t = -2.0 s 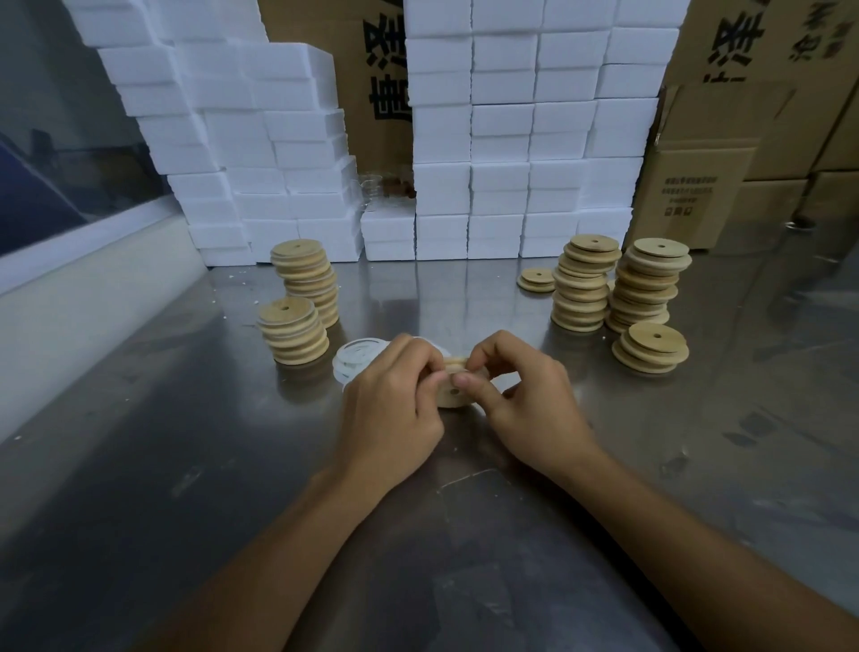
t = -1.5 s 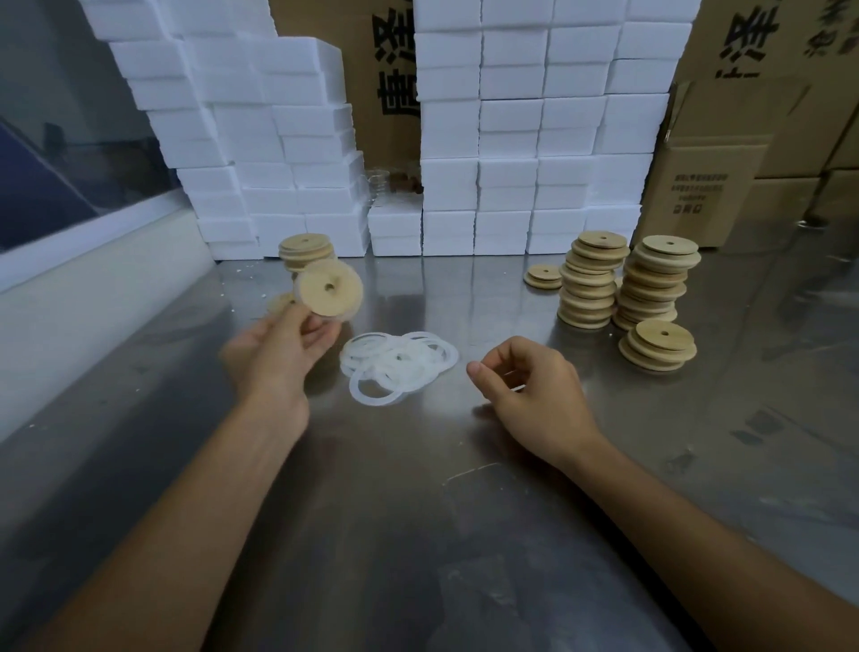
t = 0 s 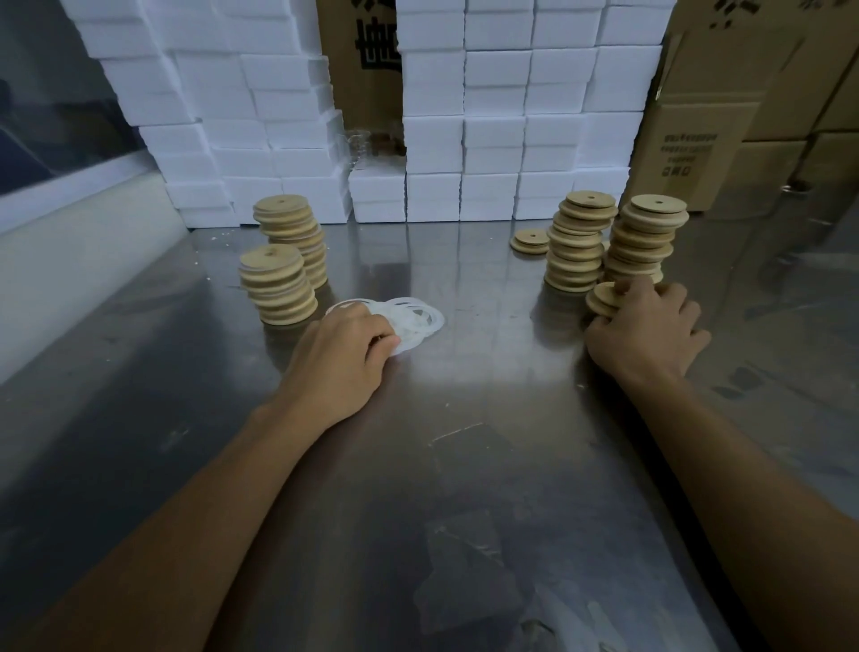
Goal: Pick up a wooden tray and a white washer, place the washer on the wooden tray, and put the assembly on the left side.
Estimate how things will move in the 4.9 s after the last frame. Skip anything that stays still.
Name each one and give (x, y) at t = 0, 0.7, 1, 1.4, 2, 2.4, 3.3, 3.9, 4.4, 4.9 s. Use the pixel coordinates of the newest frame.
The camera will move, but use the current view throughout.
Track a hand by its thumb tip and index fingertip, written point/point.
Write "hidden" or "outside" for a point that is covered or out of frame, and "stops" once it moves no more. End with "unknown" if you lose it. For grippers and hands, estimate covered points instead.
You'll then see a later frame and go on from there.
round wooden tray: (612, 296) (515, 297) (459, 333) (461, 349) (455, 343) (456, 341) (462, 329) (448, 350) (450, 342) (455, 342)
white ring washer: hidden (449, 317) (459, 329) (461, 344) (455, 342) (455, 341) (463, 333) (452, 351) (451, 345) (457, 345)
left hand: (389, 332)/(390, 341) (408, 292)/(422, 305) (424, 305)/(430, 321) (453, 320)/(438, 332) (436, 328)/(435, 321) (431, 318)/(437, 324) (453, 321)/(439, 328) (450, 318)/(438, 360) (438, 319)/(434, 325) (446, 346)/(411, 363)
right hand: (606, 325)/(630, 295) (533, 309)/(514, 289) (462, 303)/(460, 331) (466, 301)/(462, 326) (460, 315)/(454, 307) (464, 306)/(465, 314) (478, 308)/(480, 312) (461, 320)/(461, 327) (461, 320)/(463, 322) (465, 321)/(466, 321)

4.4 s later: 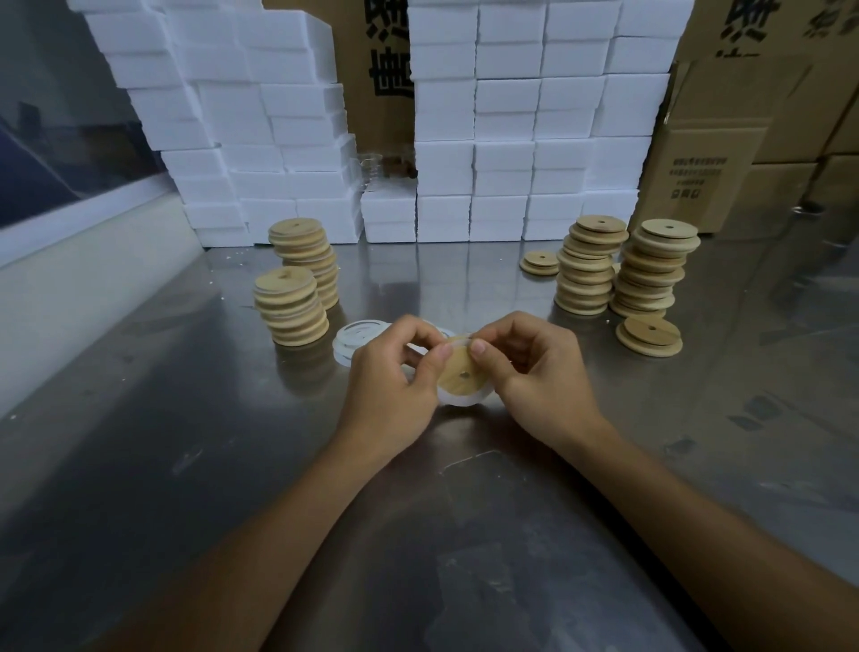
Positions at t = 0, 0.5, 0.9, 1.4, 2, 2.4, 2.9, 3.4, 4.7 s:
round wooden tray: (463, 371) (467, 370) (464, 364) (471, 357) (468, 350) (460, 384) (461, 381) (457, 375) (456, 357)
white ring washer: (463, 372) (468, 372) (468, 366) (471, 355) (471, 349) (467, 388) (468, 385) (464, 378) (460, 357)
left hand: (449, 344)/(446, 350) (457, 372)/(422, 388) (467, 366)/(453, 392) (462, 347)/(456, 376) (460, 341)/(459, 374) (481, 392)/(469, 412) (483, 359)/(467, 396) (472, 355)/(459, 398) (472, 347)/(463, 384)
right hand: (472, 345)/(474, 348) (477, 347)/(477, 346) (480, 338)/(479, 341) (491, 321)/(489, 344) (494, 316)/(488, 341) (469, 340)/(473, 352) (477, 328)/(476, 359) (474, 327)/(469, 359) (483, 326)/(478, 353)

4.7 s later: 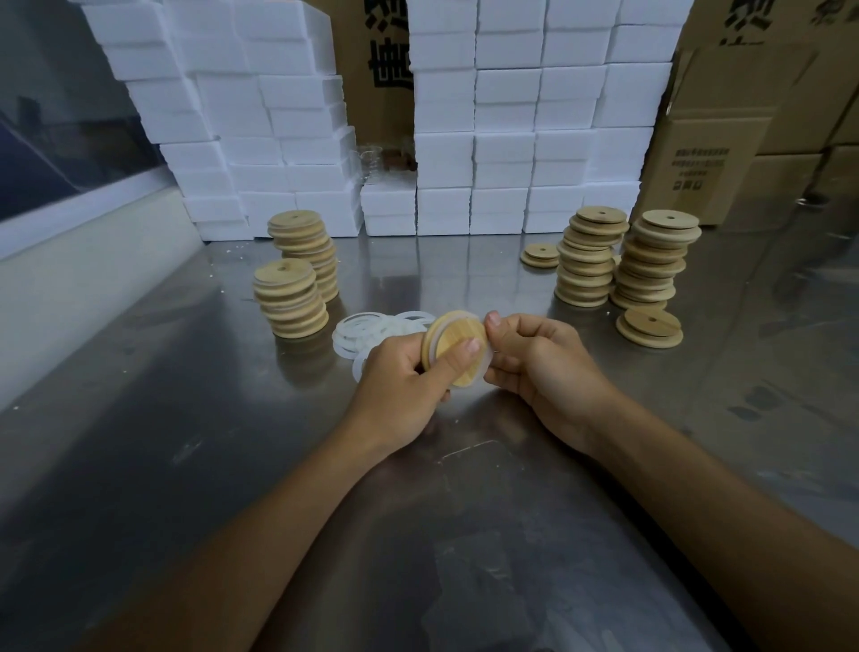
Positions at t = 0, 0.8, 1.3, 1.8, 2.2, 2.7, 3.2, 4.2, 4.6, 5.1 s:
round wooden tray: (455, 348) (448, 360) (457, 376) (452, 369) (454, 369) (453, 364) (454, 370) (448, 362) (439, 345) (437, 350)
white ring washer: (459, 348) (452, 361) (461, 375) (456, 369) (456, 369) (456, 364) (457, 370) (449, 362) (439, 345) (437, 350)
left hand: (471, 337)/(461, 374) (468, 353)/(457, 378) (477, 361)/(467, 384) (471, 347)/(461, 378) (475, 349)/(462, 379) (475, 348)/(470, 363) (488, 370)/(470, 377) (473, 355)/(468, 363) (461, 331)/(454, 354) (458, 334)/(459, 347)
right hand: (481, 316)/(476, 344) (474, 330)/(474, 340) (472, 325)/(472, 351) (472, 324)/(470, 352) (470, 326)/(478, 348) (477, 329)/(471, 345) (471, 336)/(471, 346) (469, 333)/(472, 345) (462, 349)/(470, 339) (463, 333)/(465, 341)

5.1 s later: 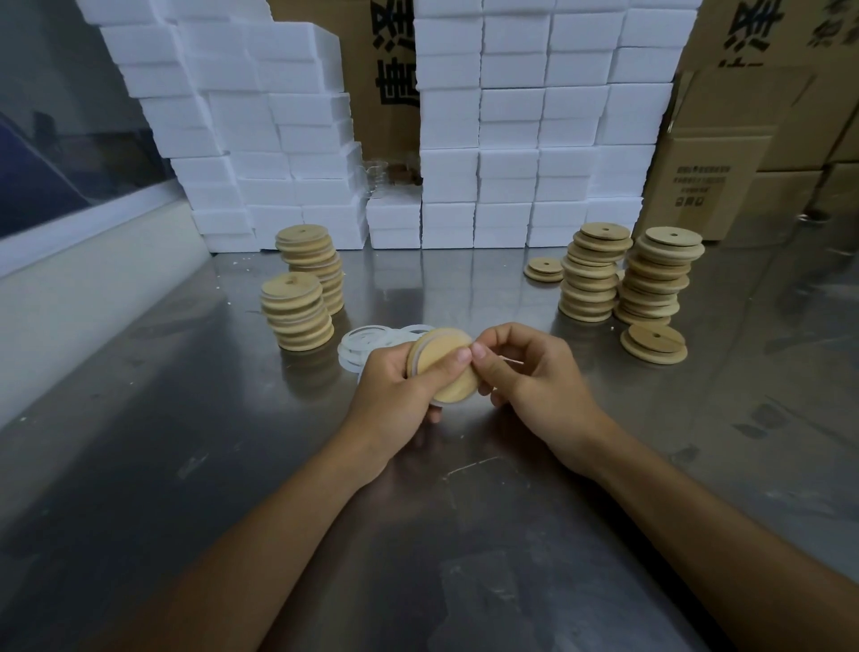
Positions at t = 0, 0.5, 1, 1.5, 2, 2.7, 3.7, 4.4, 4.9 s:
round wooden tray: (443, 366) (446, 367) (430, 355) (439, 357) (448, 337) (450, 331) (284, 260) (288, 269) (288, 269)
white ring washer: (443, 366) (446, 367) (430, 356) (438, 357) (448, 338) (451, 331) (283, 264) hidden hidden
left hand: (465, 350)/(465, 363) (473, 358)/(471, 365) (454, 336)/(454, 356) (464, 352)/(463, 369) (450, 339)/(453, 360) (423, 343)/(431, 345) (277, 276)/(280, 287) (299, 294)/(304, 305) (427, 381)/(413, 362)
right hand: (469, 349)/(471, 356) (474, 353)/(477, 364) (459, 361)/(466, 363) (468, 349)/(474, 362) (477, 339)/(477, 356) (471, 352)/(482, 355) (475, 345)/(483, 358) (481, 344)/(487, 357) (573, 350)/(604, 323)

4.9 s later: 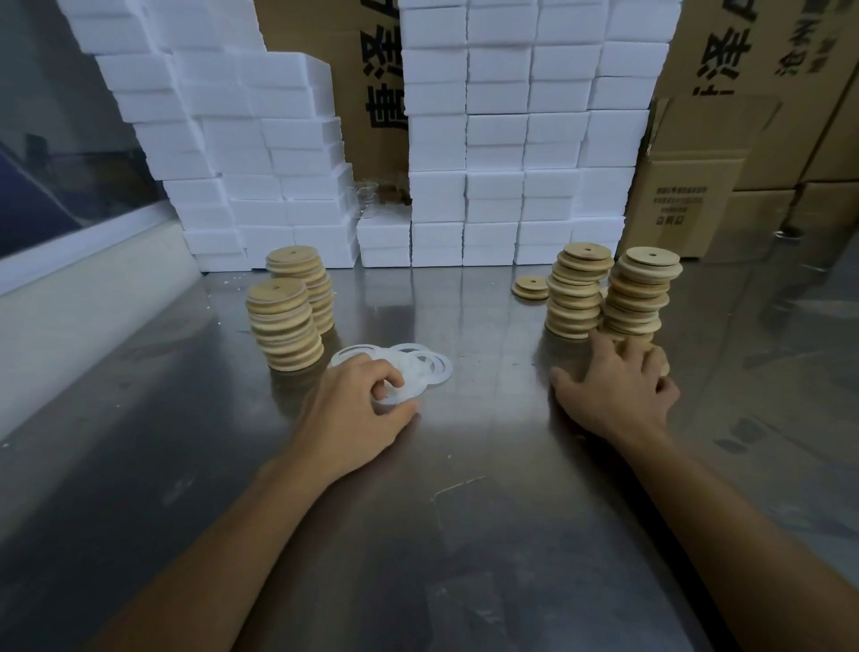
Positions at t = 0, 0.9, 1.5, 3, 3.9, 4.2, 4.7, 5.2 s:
round wooden tray: (636, 360) (523, 353) (507, 385) (444, 389) (441, 390) (438, 389) (447, 388) (436, 407)
white ring washer: hidden hidden (436, 408) (446, 389) (443, 392) (440, 394) (447, 392) (442, 412)
left hand: (416, 400)/(402, 381) (406, 394)/(418, 388) (418, 382)/(430, 374) (433, 365)/(437, 360) (423, 364)/(423, 368) (417, 367)/(415, 379) (434, 379)/(420, 369) (460, 404)/(416, 436)
right hand: (558, 368)/(589, 341) (500, 381)/(515, 322) (481, 393)/(508, 353) (462, 367)/(464, 374) (461, 373)/(467, 383) (460, 377)/(466, 384) (471, 375)/(463, 373) (460, 382)/(452, 377)

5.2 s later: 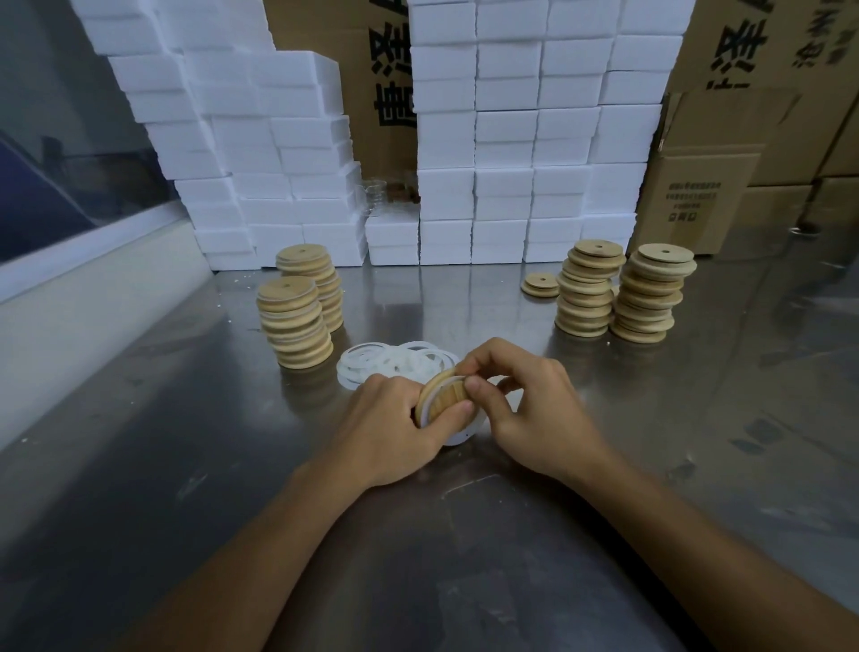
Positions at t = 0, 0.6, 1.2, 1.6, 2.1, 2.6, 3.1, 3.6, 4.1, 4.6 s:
round wooden tray: (447, 405) (457, 382) (458, 375) (452, 388) (447, 382) (452, 400) (453, 395) (447, 392) (441, 384) (435, 375)
white ring washer: (452, 410) (462, 382) (464, 377) (458, 388) (454, 387) (456, 402) (459, 397) (451, 392) (444, 384) (435, 374)
left hand: (470, 402)/(426, 434) (466, 366)/(462, 403) (475, 370)/(452, 414) (477, 381)/(470, 399) (468, 368)/(462, 386) (480, 393)/(463, 419) (475, 383)/(464, 401) (467, 369)/(458, 396) (458, 359)/(456, 387) (451, 361)/(449, 363)
right hand: (471, 380)/(462, 375) (479, 353)/(486, 372) (483, 351)/(463, 366) (473, 352)/(469, 369) (476, 348)/(458, 370) (464, 366)/(468, 374) (469, 359)/(462, 373) (470, 358)/(467, 380) (468, 363)/(459, 377) (455, 377)/(467, 373)

